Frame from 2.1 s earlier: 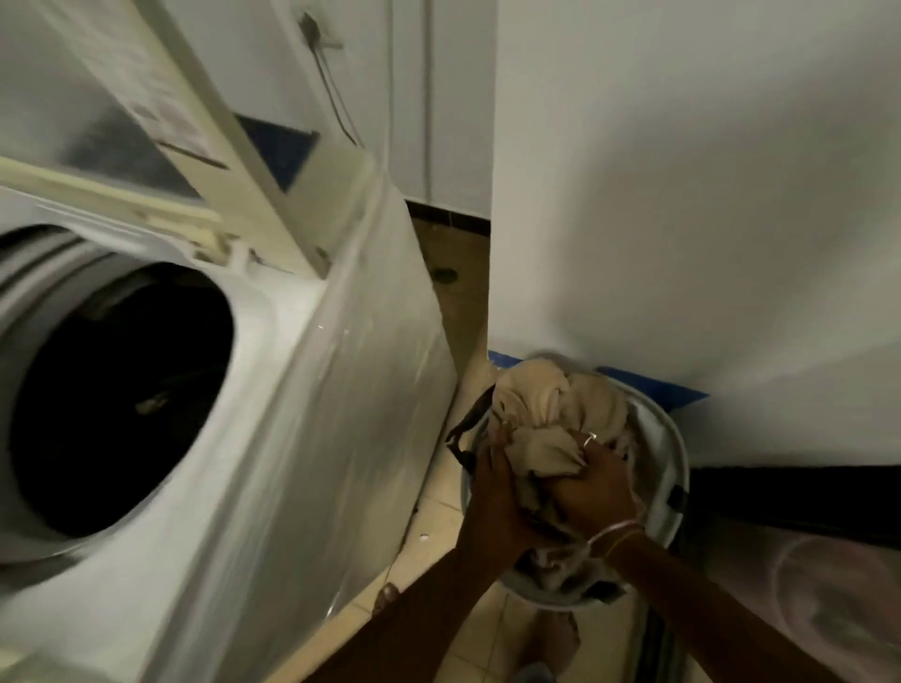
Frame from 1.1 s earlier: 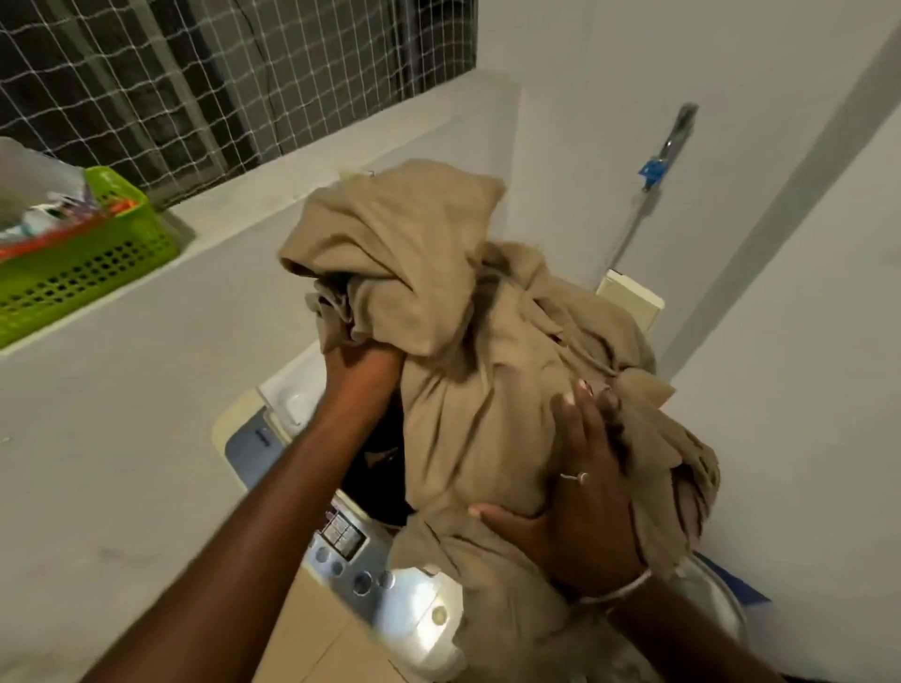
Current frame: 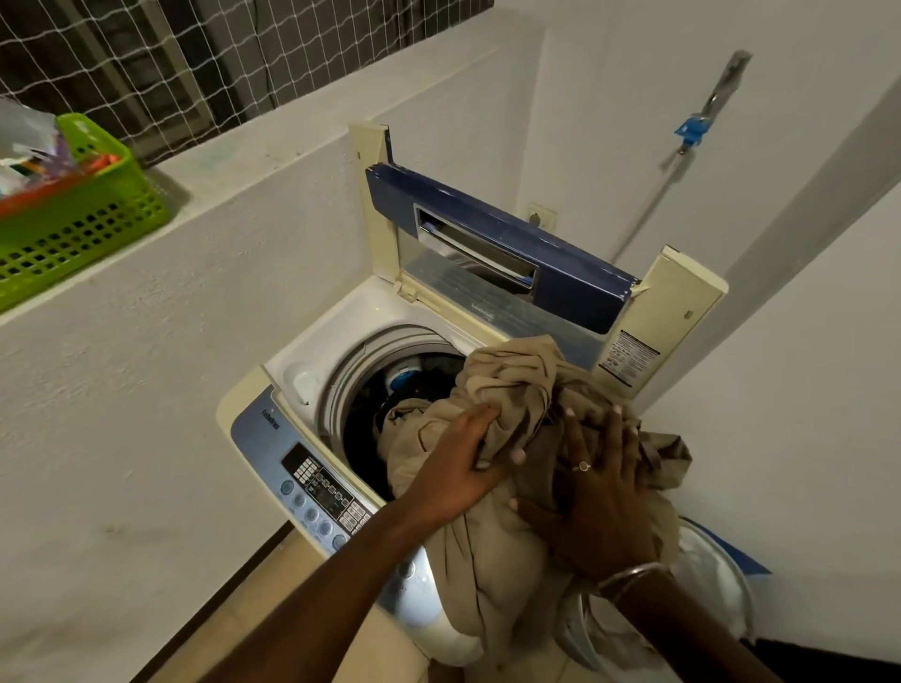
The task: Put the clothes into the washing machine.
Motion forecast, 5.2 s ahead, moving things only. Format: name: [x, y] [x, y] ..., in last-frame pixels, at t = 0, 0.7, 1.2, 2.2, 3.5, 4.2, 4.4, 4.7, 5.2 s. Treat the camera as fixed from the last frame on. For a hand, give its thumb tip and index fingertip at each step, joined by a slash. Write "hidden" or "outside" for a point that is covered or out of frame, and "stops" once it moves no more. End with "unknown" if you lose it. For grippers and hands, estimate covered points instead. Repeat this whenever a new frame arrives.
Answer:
tan cloth: [514, 472] [494, 455] [427, 377] [425, 407] [418, 417] [434, 452] stops
cream cloth with brown stripes: [619, 627] [619, 627] [619, 627] [619, 627] [619, 627] [619, 627] [619, 627] [619, 627] [638, 573]
left hand: [525, 457]/[507, 407] [497, 526]/[457, 422] [389, 403]/[380, 373] [406, 448]/[400, 417] [432, 433]/[433, 431] [662, 484]/[664, 483] [665, 536]/[666, 539] [628, 573]/[625, 574] [588, 575]/[584, 580]
right hand: [511, 502]/[573, 411] [490, 445]/[533, 404] [434, 376]/[473, 367] [430, 452]/[441, 445] [447, 447]/[454, 443] [672, 506]/[664, 505] [669, 560]/[665, 559] [633, 613]/[639, 575] [604, 598]/[605, 579]

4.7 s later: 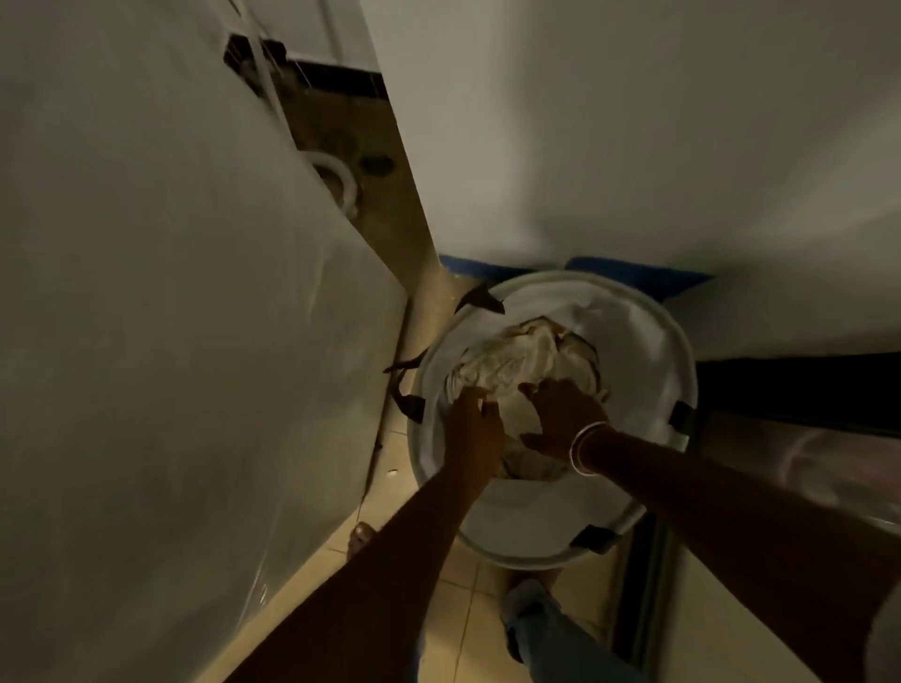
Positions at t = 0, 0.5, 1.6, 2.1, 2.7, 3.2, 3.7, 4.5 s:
left hand: [489, 398]/[492, 396] [468, 401]/[470, 406] unknown
right hand: [521, 437]/[525, 378] [509, 407]/[509, 382] unknown

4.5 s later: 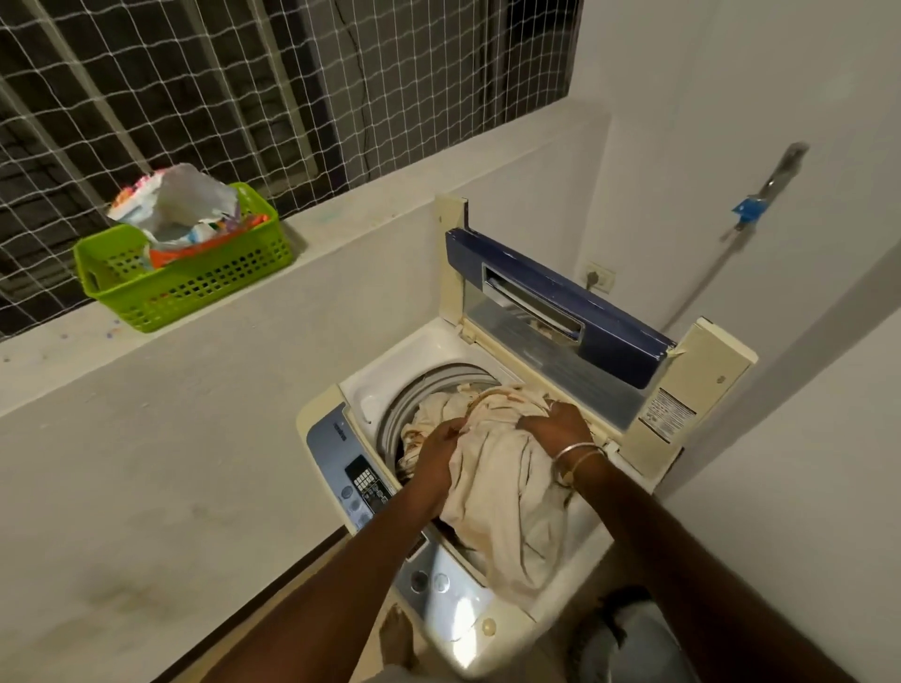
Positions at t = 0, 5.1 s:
cream cloth with brown stripes: [496, 479] [478, 397]
left hand: [460, 434]/[468, 426] [452, 463]/[465, 455]
right hand: [518, 414]/[527, 405] [481, 477]/[491, 474]

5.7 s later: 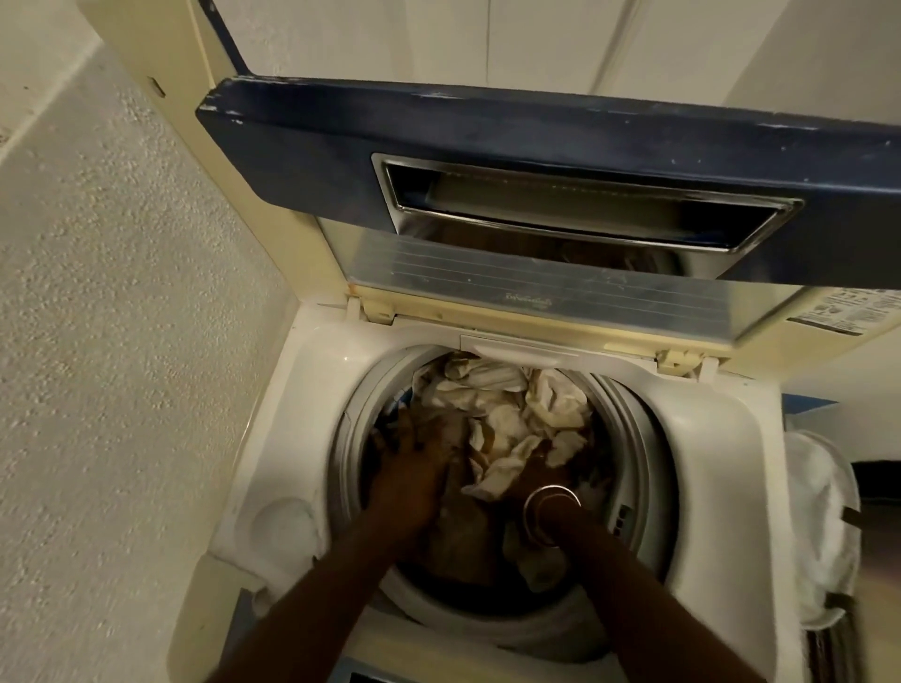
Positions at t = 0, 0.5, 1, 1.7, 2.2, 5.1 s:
tan cloth: [453, 514] [470, 497] [489, 479] [489, 459] [481, 453] [439, 464]
cream cloth with brown stripes: [514, 423] [573, 391] stops

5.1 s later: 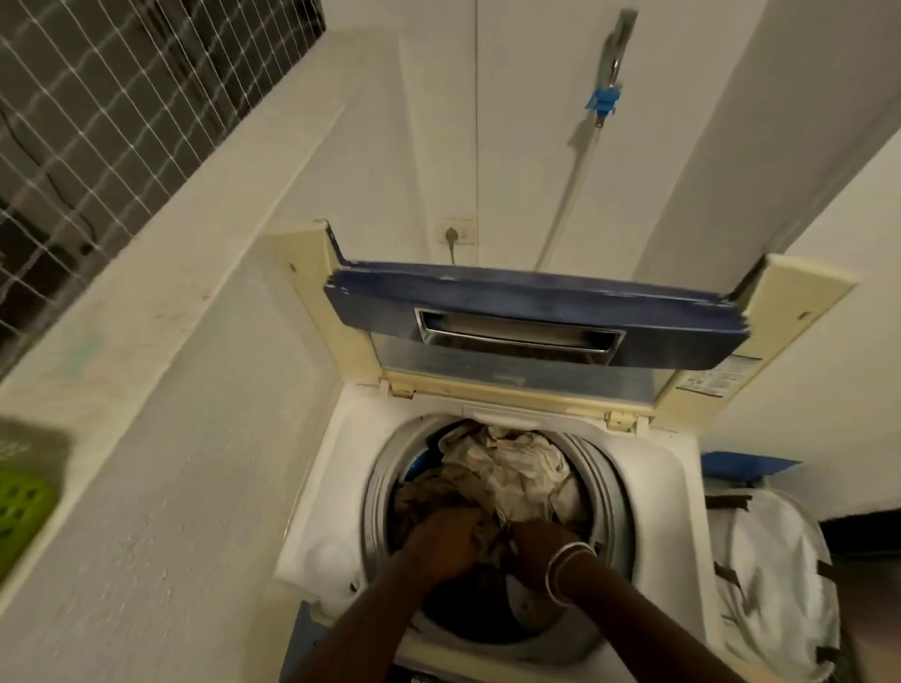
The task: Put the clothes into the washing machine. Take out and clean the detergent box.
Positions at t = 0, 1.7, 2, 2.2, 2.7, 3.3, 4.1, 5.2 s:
tan cloth: [448, 507] [434, 548] stops
white detergent drawer: [500, 418] [500, 418] [500, 418] [500, 418] [500, 418] [504, 419] [504, 435] [491, 466]

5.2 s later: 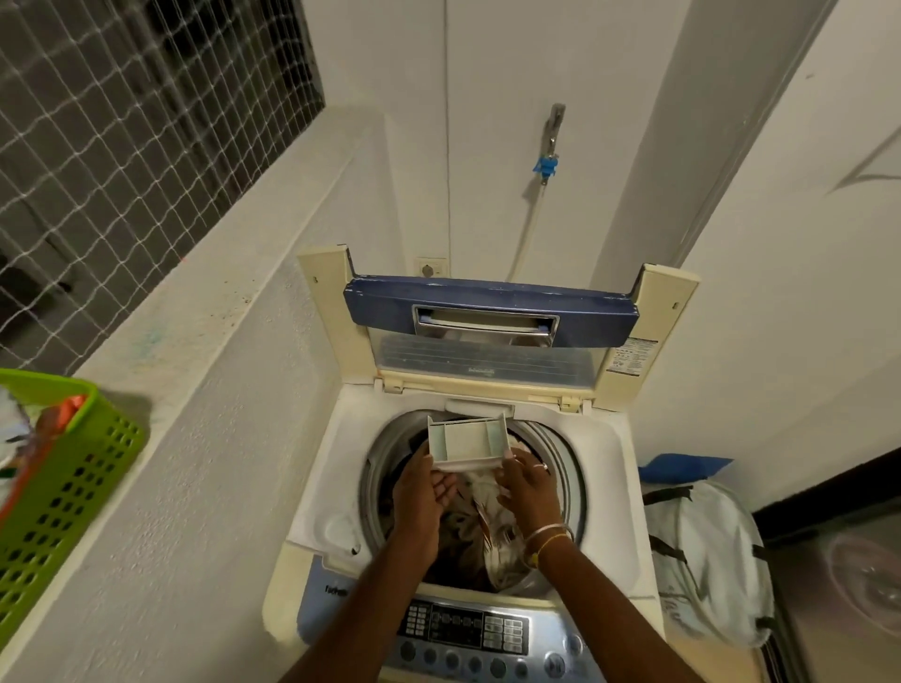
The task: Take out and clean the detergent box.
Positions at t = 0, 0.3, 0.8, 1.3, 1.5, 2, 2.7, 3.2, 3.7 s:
white detergent drawer: [469, 441] [453, 439] [353, 378] [192, 311] [175, 317] [175, 329] [182, 311] stops
colorful detergent bag: [11, 439] [11, 439] [11, 439] [11, 439] [11, 439] [11, 439] [11, 439] [11, 439] outside
left hand: [430, 461]/[438, 454] [416, 471]/[416, 450] [317, 451]/[287, 426] [204, 374]/[136, 364] [191, 366]/[119, 366] [201, 379]/[143, 367] [133, 329]/[111, 300] outside outside
right hand: [507, 458]/[498, 458] [494, 464]/[487, 456] [399, 384]/[394, 374] [218, 280]/[223, 268] [184, 282]/[195, 274] [191, 297]/[208, 289] [165, 365]/[152, 365] outside outside

